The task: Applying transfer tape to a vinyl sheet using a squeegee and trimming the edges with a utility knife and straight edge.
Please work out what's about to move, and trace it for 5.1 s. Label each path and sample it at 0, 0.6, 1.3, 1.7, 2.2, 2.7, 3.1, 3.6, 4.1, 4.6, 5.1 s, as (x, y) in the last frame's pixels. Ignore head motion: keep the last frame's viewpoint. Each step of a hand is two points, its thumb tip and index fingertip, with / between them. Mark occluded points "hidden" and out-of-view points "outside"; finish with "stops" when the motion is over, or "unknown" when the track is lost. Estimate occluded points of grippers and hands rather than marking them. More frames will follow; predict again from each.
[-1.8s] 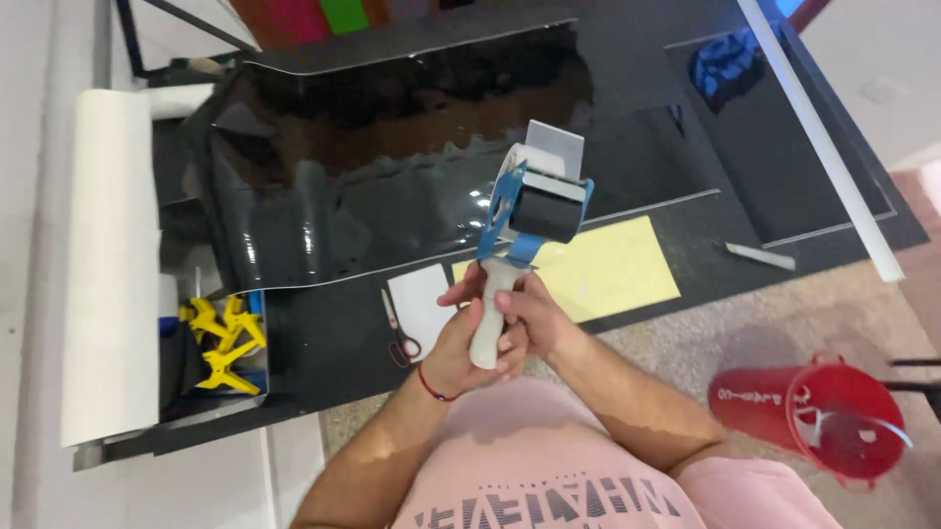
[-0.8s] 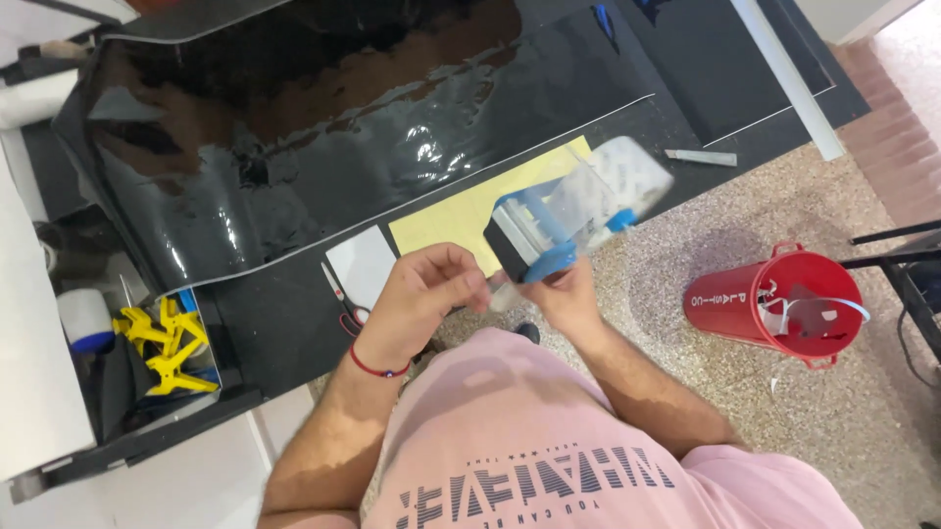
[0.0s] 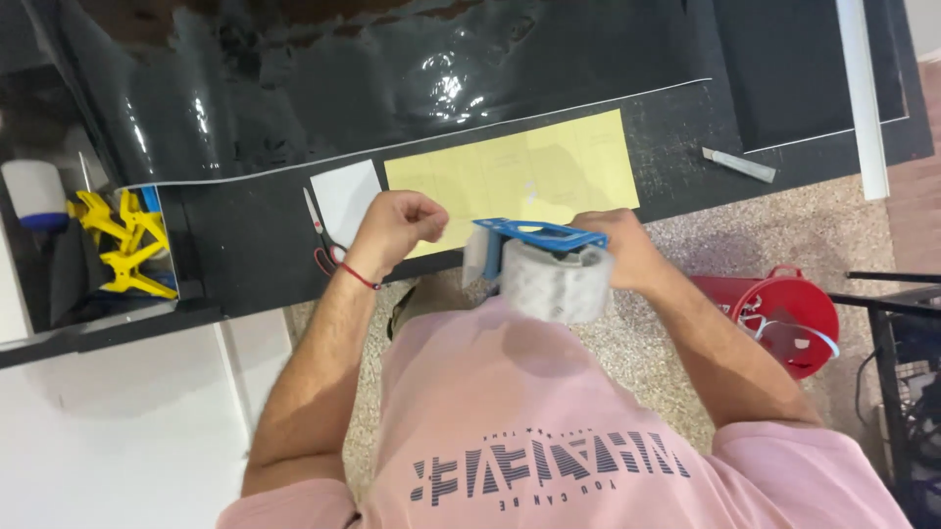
blue packing tape dispenser: (541, 264) (695, 182) (668, 161) (665, 166) (660, 162) (652, 159) (649, 155) (648, 154) (651, 159) (650, 165) (650, 167)
left hand: (447, 221)/(446, 216) (408, 205)/(409, 206) (415, 205)/(417, 201) (412, 204)/(398, 198) (409, 205)/(395, 201) (410, 204)/(395, 201) (408, 203)/(385, 200) (577, 215)/(573, 178) (464, 244)/(454, 212) (446, 242)/(412, 212) (618, 215)/(605, 177)
right hand: (560, 263)/(574, 256) (707, 193)/(708, 179) (686, 167)/(694, 155) (686, 171)/(695, 160) (687, 165)/(692, 157) (680, 161)/(686, 155) (682, 159)/(691, 155) (682, 154)/(692, 151) (688, 162)/(691, 158) (682, 170)/(684, 166) (682, 167)/(686, 162)

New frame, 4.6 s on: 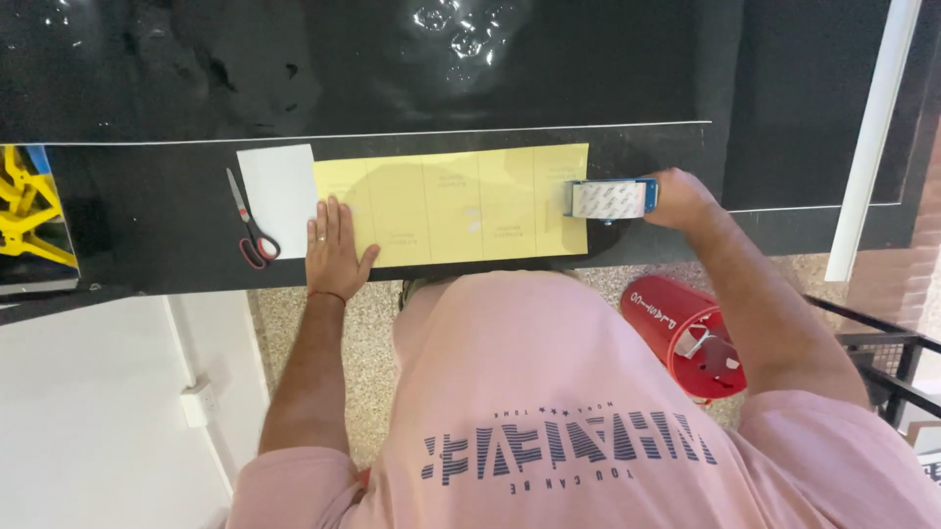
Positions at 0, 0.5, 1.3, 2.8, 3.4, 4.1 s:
blue packing tape dispenser: (613, 198) (611, 202) (606, 206) (708, 201) (592, 249) (662, 233)
left hand: (378, 245)/(345, 205) (564, 250)/(562, 202) (564, 244)/(559, 201) (603, 210)/(623, 216) (512, 260)/(515, 249) (317, 217)/(316, 216)
right hand: (643, 214)/(647, 208) (644, 210)/(651, 205) (658, 222)/(664, 204) (692, 252)/(678, 249) (578, 281)/(589, 254) (681, 234)/(692, 235)

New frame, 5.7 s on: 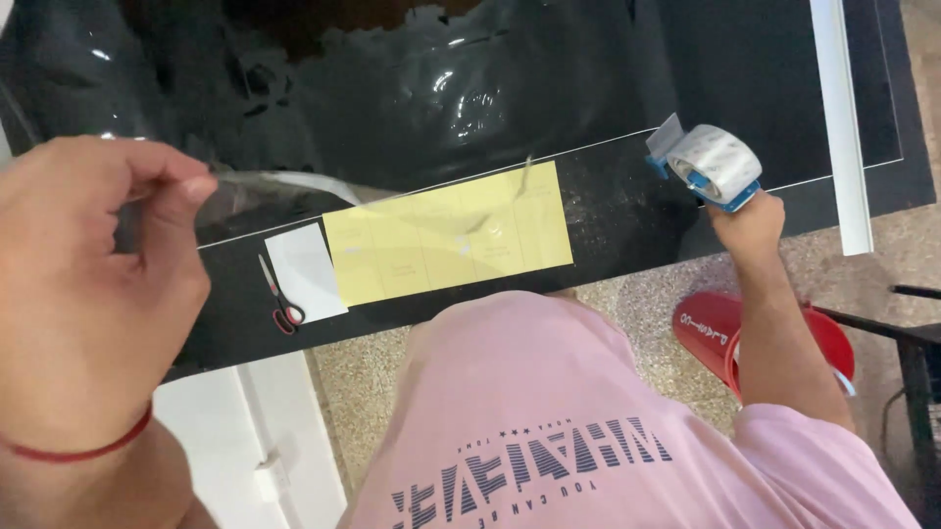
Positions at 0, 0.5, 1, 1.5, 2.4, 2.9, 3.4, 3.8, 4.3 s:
blue packing tape dispenser: (710, 166) (667, 169) stops
right hand: (706, 192)/(721, 190) (702, 195)/(713, 161) (509, 280)/(503, 269) (573, 245)/(569, 254) (565, 239)/(574, 252) (563, 253)/(574, 256) (568, 251)/(591, 261) (570, 241)/(586, 249) (572, 229)/(589, 238)

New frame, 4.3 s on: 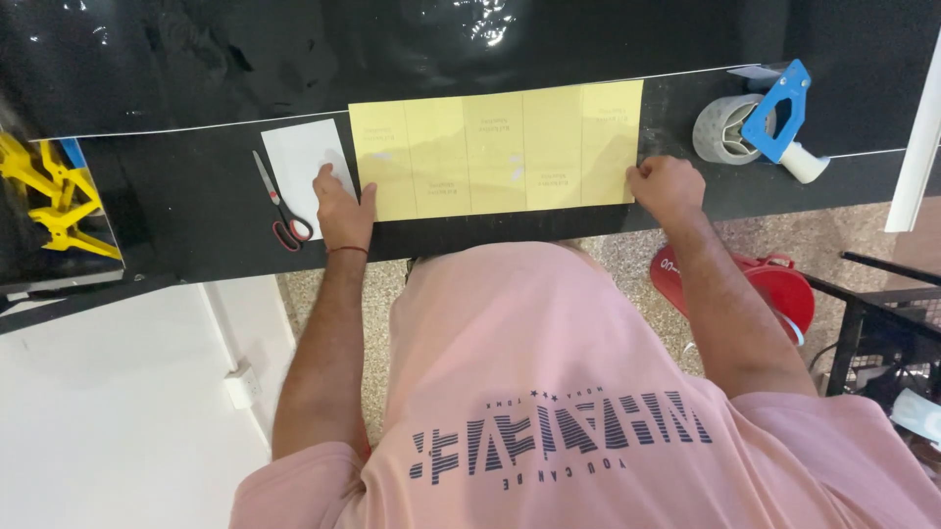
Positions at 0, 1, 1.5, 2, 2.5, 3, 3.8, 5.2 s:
yellow vinyl sheet: (496, 153) (486, 158) (486, 158) (486, 158) (486, 158) (488, 160) (497, 162) (504, 181)
left hand: (369, 187)/(332, 171) (444, 219)/(444, 183) (423, 213)/(419, 178) (425, 213)/(419, 178) (434, 229)/(422, 193) (432, 225)/(422, 211) (411, 203)/(401, 202) (482, 217)/(448, 171)
right hand: (625, 174)/(638, 185) (516, 211)/(512, 167) (553, 196)/(550, 157) (584, 189)/(616, 138) (624, 191)/(649, 166) (596, 208)/(595, 172) (635, 200)/(641, 192) (576, 203)/(591, 148)

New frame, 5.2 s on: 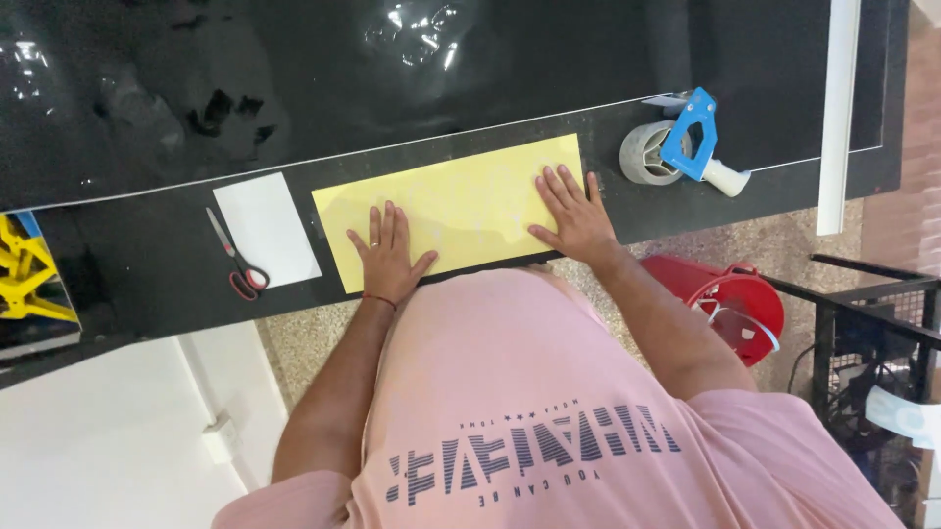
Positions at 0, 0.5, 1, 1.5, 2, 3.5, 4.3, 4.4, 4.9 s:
yellow vinyl sheet: (453, 213) (453, 213) (453, 213) (457, 220) (488, 216) (417, 218) stops
blue squeegee: (29, 223) (29, 223) (29, 223) (29, 223) (29, 223) (29, 223) (247, 268) (341, 273) (461, 219)
left hand: (437, 251)/(401, 209) (426, 255)/(377, 216) (426, 256)/(398, 213) (426, 286)/(404, 233) (355, 239)/(358, 233) (154, 248)/(144, 243) (228, 280)/(234, 268) (333, 266)/(340, 255) (414, 261)/(387, 214)
right hand: (524, 230)/(533, 177) (539, 229)/(546, 183) (547, 229)/(550, 188) (559, 265)/(569, 214) (611, 176)/(617, 162) (496, 228)/(498, 208) (319, 292)/(317, 241) (350, 277)/(356, 251) (463, 225)/(477, 217)

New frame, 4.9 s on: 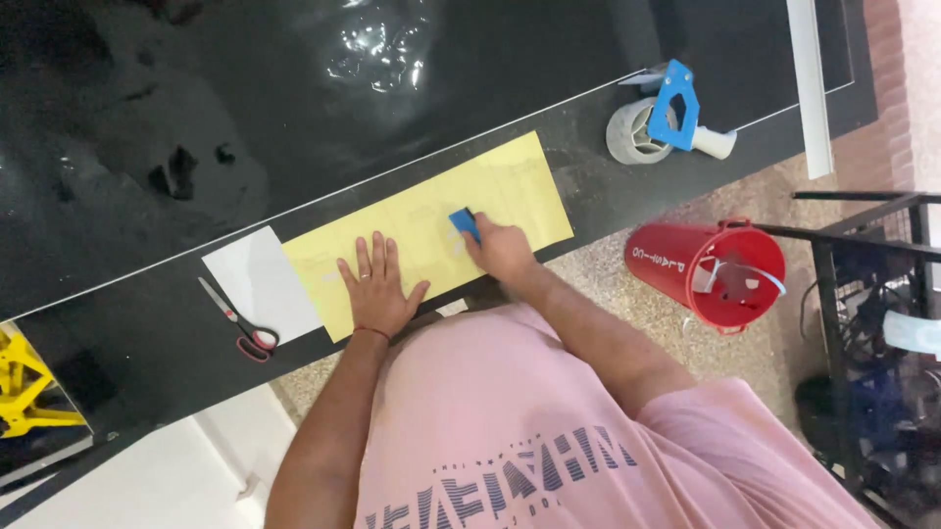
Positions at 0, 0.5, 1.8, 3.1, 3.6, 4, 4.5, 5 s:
blue squeegee: (466, 225) (546, 187) (564, 171) (500, 209) (354, 277) (305, 299) (335, 293) (277, 330)
left hand: (428, 277)/(391, 235) (431, 276)/(394, 234) (427, 274)/(390, 231) (510, 206)/(498, 218) (366, 273)/(348, 290) (314, 296)/(296, 316) (344, 289)/(327, 306) (292, 322)/(244, 327)
right hand: (468, 230)/(480, 219) (534, 200)/(553, 192) (557, 184)/(582, 185) (532, 188)/(527, 189) (514, 191)/(533, 188) (515, 191)/(535, 187) (511, 213)/(523, 202) (495, 258)/(489, 248)

